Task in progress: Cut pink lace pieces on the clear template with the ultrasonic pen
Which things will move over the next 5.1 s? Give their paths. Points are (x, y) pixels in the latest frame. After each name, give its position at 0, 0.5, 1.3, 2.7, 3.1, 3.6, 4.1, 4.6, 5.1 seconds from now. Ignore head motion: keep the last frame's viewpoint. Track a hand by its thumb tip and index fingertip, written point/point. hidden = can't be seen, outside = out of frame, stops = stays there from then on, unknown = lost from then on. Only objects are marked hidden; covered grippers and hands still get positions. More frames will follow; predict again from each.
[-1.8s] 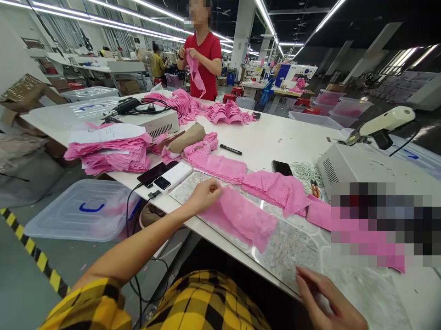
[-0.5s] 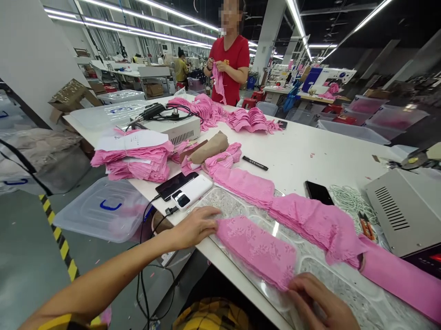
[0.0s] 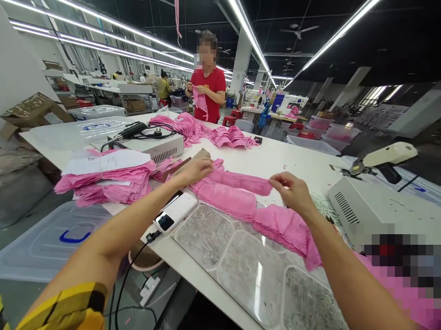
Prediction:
pink lace piece with lining: (240, 182) (230, 196) (234, 197) stops
sheer pink lace piece: (289, 227) (284, 224) (306, 232) (301, 238) (305, 261) (319, 278) (322, 268) (311, 261) (298, 232)
sheer pink lace piece: hidden hidden hidden (311, 247) (316, 270) (327, 290) (340, 305) (372, 325) outside
left hand: (213, 173)/(213, 177) (240, 210)/(241, 211) (289, 225)/(289, 218) (276, 243)/(274, 240) (278, 255)/(275, 259) (298, 254)/(296, 260) (296, 224)/(296, 230) (286, 225)/(279, 229) (267, 206)/(266, 210)
right hand: (268, 182)/(268, 186) (290, 222)/(287, 221) (322, 253)/(320, 257) (309, 267)/(312, 272) (322, 287)/(320, 298) (334, 279)/(330, 268) (331, 328)/outside (356, 317)/(354, 309) (336, 272)/(326, 268)

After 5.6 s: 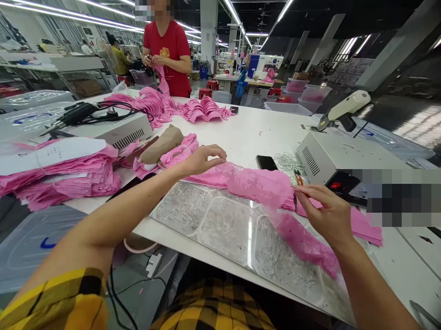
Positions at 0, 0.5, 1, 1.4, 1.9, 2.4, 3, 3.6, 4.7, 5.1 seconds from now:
sheer pink lace piece: (258, 184) (233, 224) (238, 225) (237, 219) stops
sheer pink lace piece: (305, 241) (305, 241) (335, 252) (329, 246) (345, 260) (356, 255) (341, 263) (339, 254) (335, 250) (335, 250)
left hand: (223, 164)/(223, 167) (215, 224)/(217, 222) (232, 239)/(247, 225) (286, 240)/(295, 238) (313, 230)/(311, 231) (313, 204)/(310, 211) (292, 258)/(287, 259) (336, 298)/(343, 298) (329, 296)/(340, 298) (330, 297)/(341, 297)
right hand: (294, 196)/(289, 192) (277, 241)/(270, 233) (334, 230)/(330, 228) (329, 260)/(321, 257) (357, 277)/(354, 269) (388, 260)/(373, 258) (382, 298)/(367, 296) (359, 294)/(352, 294) (364, 288)/(366, 304) (360, 293)/(360, 301)

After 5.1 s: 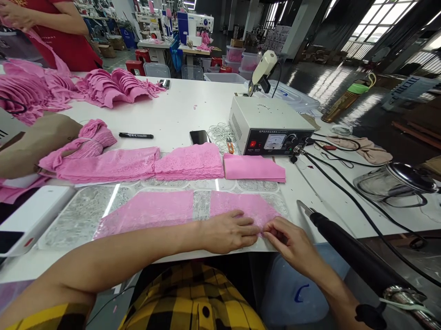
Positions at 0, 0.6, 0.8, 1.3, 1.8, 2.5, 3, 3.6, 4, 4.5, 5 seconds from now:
sheer pink lace piece: (243, 206) (242, 206) (242, 206) (243, 206) (243, 207) (248, 211) (244, 206) (243, 205) (242, 206) (245, 215) (254, 217)
left hand: (247, 244)/(256, 240) (247, 244)/(255, 239) (248, 244)/(255, 239) (248, 244)/(255, 242) (247, 245)/(254, 241) (248, 246)/(252, 246) (259, 235)/(258, 233) (258, 226)/(258, 230) (256, 219)/(257, 226) (229, 228)/(229, 232) (222, 240)/(224, 237)
right hand: (265, 231)/(266, 236) (262, 228)/(266, 236) (260, 229)/(266, 237) (261, 231)/(265, 237) (263, 225)/(269, 236) (263, 222)/(271, 232) (266, 232)/(269, 240) (265, 231)/(267, 238) (263, 226)/(263, 236) (266, 235)/(262, 234) (233, 231)/(232, 236)

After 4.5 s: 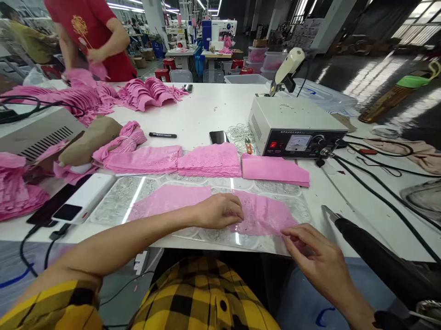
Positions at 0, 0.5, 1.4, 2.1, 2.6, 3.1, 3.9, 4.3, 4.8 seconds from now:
plain pink fabric piece: hidden hidden hidden hidden hidden hidden (272, 168) (274, 169) (261, 206)
plain pink fabric piece: (274, 170) (274, 170) (274, 170) (274, 170) (274, 170) (274, 170) (272, 167) (273, 168) (262, 202)
left hand: (245, 224)/(245, 228) (237, 235)/(239, 233) (250, 234)/(240, 230) (241, 239)/(245, 230) (240, 239)/(245, 207) (226, 205)/(230, 196) (254, 171)/(253, 164) (257, 164)/(255, 160) (237, 208)/(234, 212)
right hand: (283, 236)/(280, 234) (248, 228)/(247, 233) (249, 226)/(252, 235) (287, 229)/(282, 221) (298, 235)/(292, 216) (284, 211)/(281, 199) (273, 172)/(270, 172) (269, 174)/(269, 170) (286, 214)/(281, 210)

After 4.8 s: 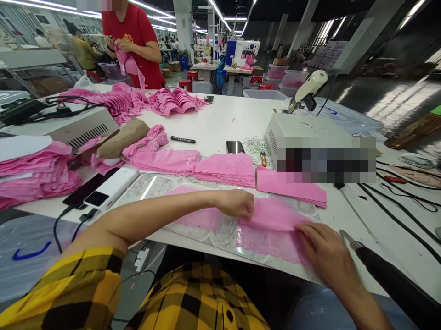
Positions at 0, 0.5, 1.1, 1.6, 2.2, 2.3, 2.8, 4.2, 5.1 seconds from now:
plain pink fabric piece: (277, 217) (279, 232) (279, 228) (282, 230) (280, 238) (280, 238) (280, 238) (280, 238) (271, 229)
plain pink fabric piece: (277, 214) (279, 230) (277, 224) (280, 225) (278, 226) (276, 226) (208, 215) (195, 210) (193, 199)
left hand: (250, 217)/(247, 220) (246, 233)/(244, 238) (294, 263)/(286, 246) (287, 244)/(287, 251) (290, 240)/(292, 246) (290, 235)/(290, 241) (225, 186)/(212, 194) (172, 202)/(179, 198) (224, 230)/(235, 232)
right hand: (301, 231)/(295, 226) (307, 257)/(294, 246) (312, 254)/(301, 244) (313, 258)/(303, 244) (311, 245)/(304, 237) (308, 238)/(301, 230) (222, 199)/(214, 194) (218, 216)/(214, 209) (288, 247)/(283, 240)

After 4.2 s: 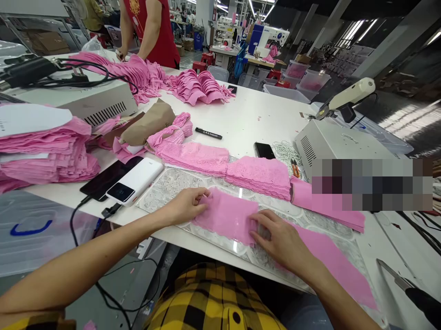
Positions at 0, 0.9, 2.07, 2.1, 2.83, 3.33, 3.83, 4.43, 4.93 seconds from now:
plain pink fabric piece: (329, 261) (317, 252) (330, 257) stops
plain pink fabric piece: (228, 216) (226, 203) stops
black ultrasonic cutting pen: (424, 304) (424, 304) (424, 304) (424, 304) outside outside outside outside outside
left hand: (205, 205)/(209, 200) (268, 247)/(276, 249) (338, 285)/(353, 275) (338, 285)/(352, 275) (333, 282)/(351, 283) (334, 281)/(351, 285) (333, 281)/(350, 284) (335, 281)/(355, 288) (333, 280)/(350, 286)
right hand: (256, 228)/(250, 219) (339, 275)/(332, 267) (380, 281)/(370, 283) (381, 280)/(370, 283) (394, 297)/(390, 299) outside outside outside outside

